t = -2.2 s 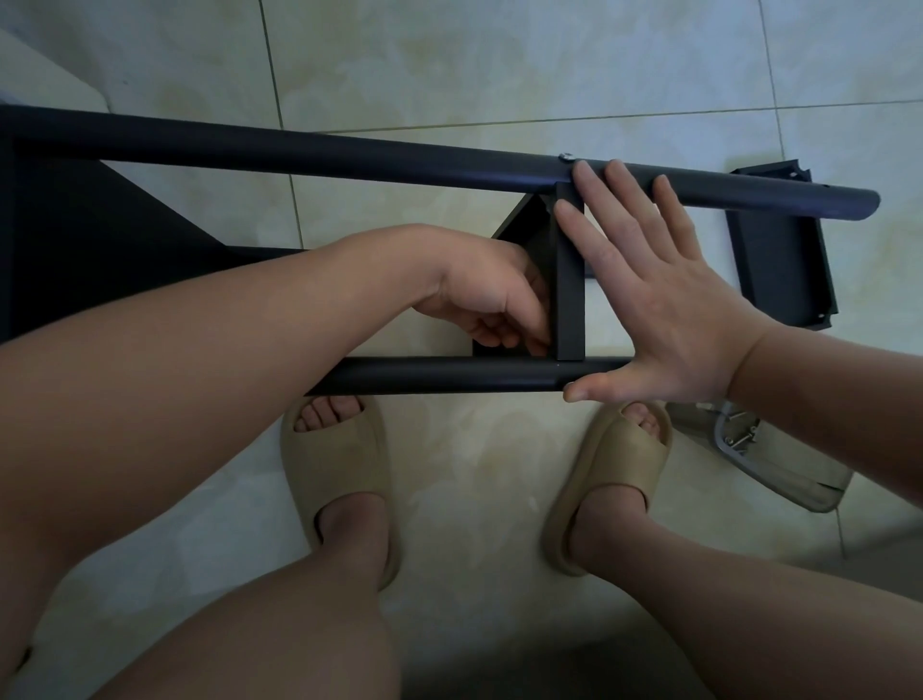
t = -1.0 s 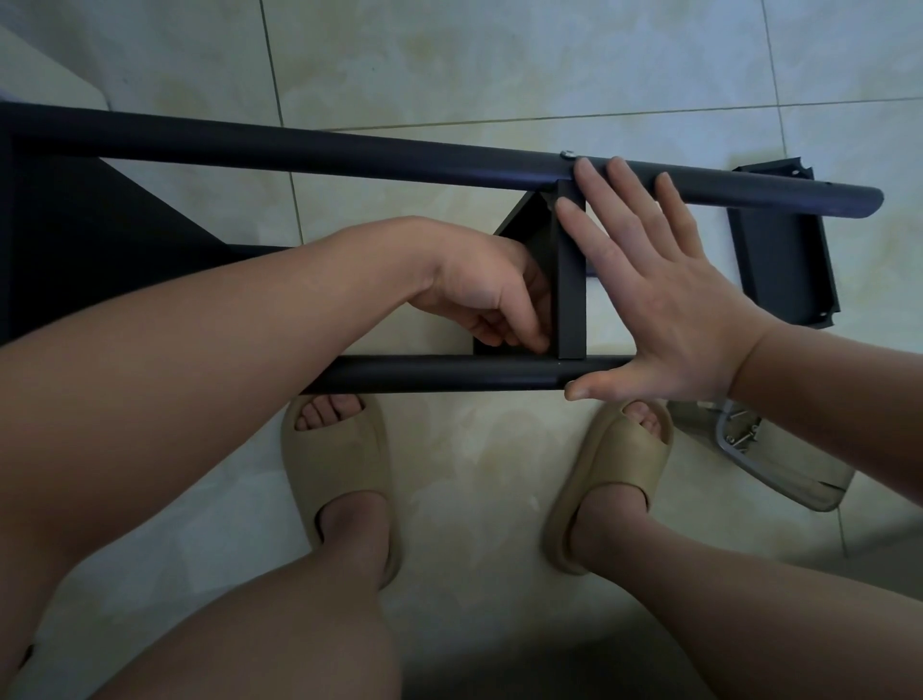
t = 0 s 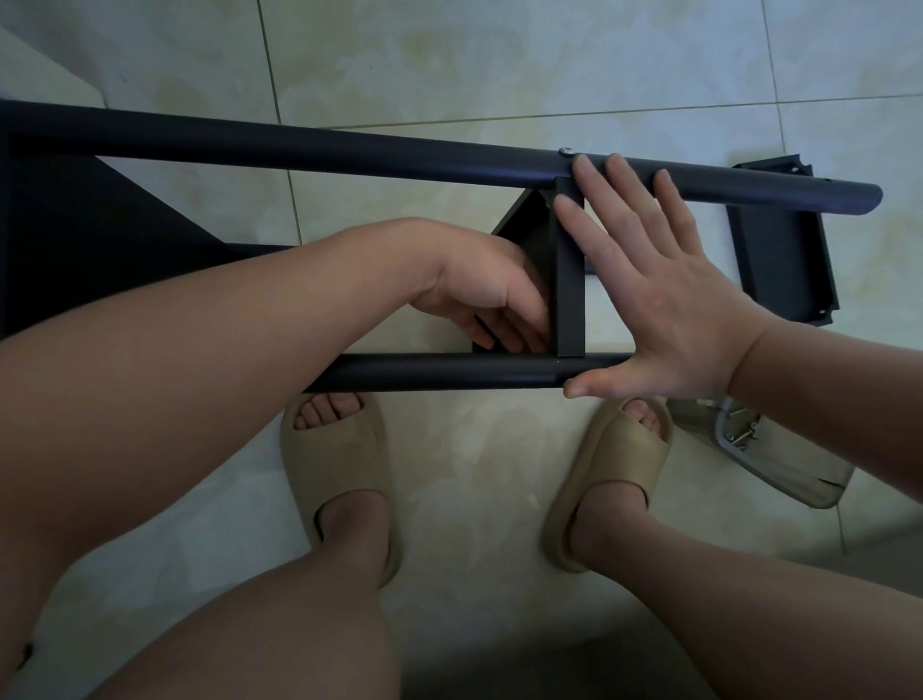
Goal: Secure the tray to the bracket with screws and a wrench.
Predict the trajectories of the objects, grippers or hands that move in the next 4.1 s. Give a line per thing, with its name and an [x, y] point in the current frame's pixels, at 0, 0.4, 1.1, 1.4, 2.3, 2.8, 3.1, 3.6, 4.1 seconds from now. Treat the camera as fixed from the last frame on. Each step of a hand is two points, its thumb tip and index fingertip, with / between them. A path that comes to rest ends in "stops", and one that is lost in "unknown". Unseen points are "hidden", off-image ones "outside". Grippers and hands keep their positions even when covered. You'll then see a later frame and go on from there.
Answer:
black metal rack with tube legs and trays: [534, 270] [533, 269] [510, 269] [502, 266] [486, 261] [452, 243] [454, 229] [458, 209] [456, 201]
left hand: [543, 341]/[553, 348] [536, 344]/[554, 348] [473, 331]/[462, 366] [513, 376]/[430, 380] [441, 137]/[445, 109] [389, 85]/[390, 74] [436, 122]/[414, 71] [521, 268]/[502, 276] [516, 268]/[492, 282]
right hand: [550, 372]/[566, 195] [549, 373]/[564, 195] [568, 375]/[561, 181] [590, 351]/[593, 190] [623, 187]/[644, 77] [513, 112]/[525, 45] [526, 164]/[528, 103] [537, 346]/[531, 317] [538, 322]/[559, 318]

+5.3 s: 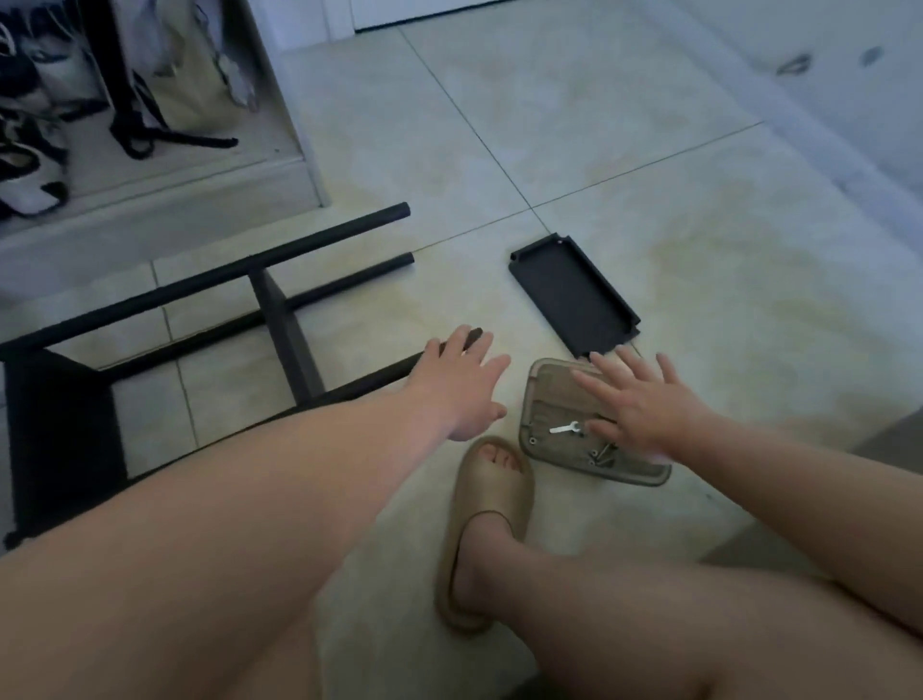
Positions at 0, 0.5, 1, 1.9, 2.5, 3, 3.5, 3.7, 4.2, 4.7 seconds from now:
silver screw: hidden hidden hidden [411, 348] [346, 392] [306, 419] [307, 416] [305, 415] hidden hidden
left hand: [505, 401]/[506, 349] [539, 419]/[522, 417] [544, 415]/[526, 415] [285, 392]/[278, 406] [253, 387]/[244, 403] [288, 360]/[299, 396] [303, 378]/[282, 409] [303, 379]/[274, 407] [303, 379]/[273, 408] [302, 378]/[281, 409]
right hand: [582, 415]/[575, 364] [589, 444]/[580, 421] [601, 422]/[590, 418] [422, 336]/[419, 336] [317, 404]/[306, 409] [317, 418]/[318, 419] [313, 431]/[317, 428] [311, 422]/[312, 420] stops

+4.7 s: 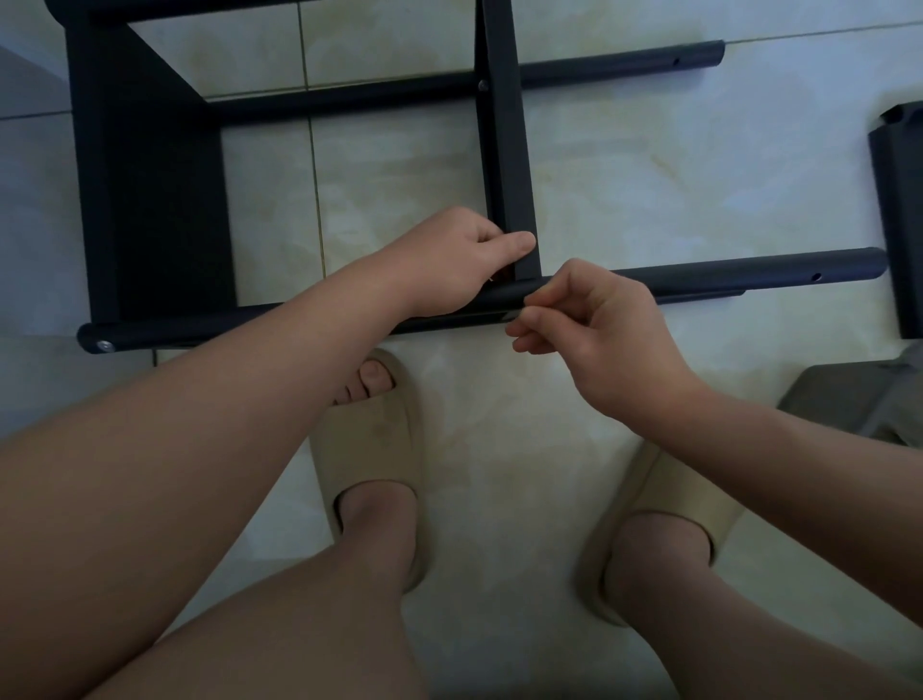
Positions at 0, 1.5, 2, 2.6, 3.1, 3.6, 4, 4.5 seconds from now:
small silver nut: hidden hidden hidden hidden outside [682, 186] hidden hidden
left hand: [530, 234]/[483, 276] outside [858, 434]/[826, 421] [858, 433]/[833, 436] outside/[916, 349] outside/[808, 110] [430, 171]/[457, 193] [524, 201]/[501, 225]
right hand: [532, 314]/[540, 321] outside [847, 450]/[838, 397] [808, 408]/[812, 402] outside [783, 141]/[751, 53] [560, 249]/[568, 198] [519, 312]/[561, 297]

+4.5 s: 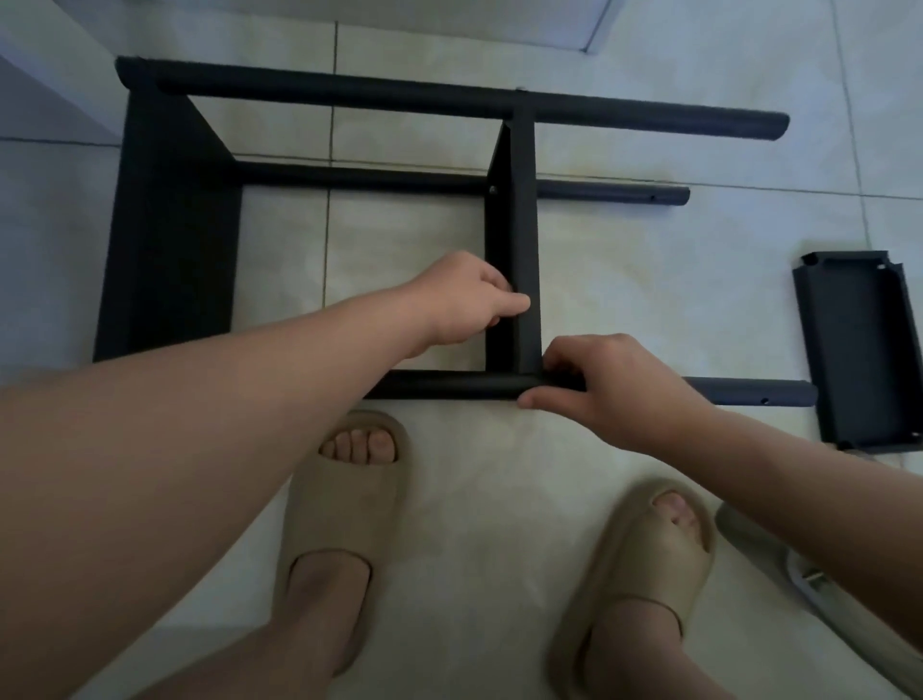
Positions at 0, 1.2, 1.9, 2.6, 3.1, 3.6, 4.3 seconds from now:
black metal rack with tube legs and trays: [493, 248] [525, 291] stops
left hand: [529, 298]/[510, 318] [472, 357]/[502, 364] [494, 342]/[508, 344] [509, 391]/[521, 392] [517, 403]/[523, 405] [518, 405]/[524, 408] [520, 408]/[527, 414]
right hand: [519, 396]/[555, 386] [513, 435]/[545, 298] stops

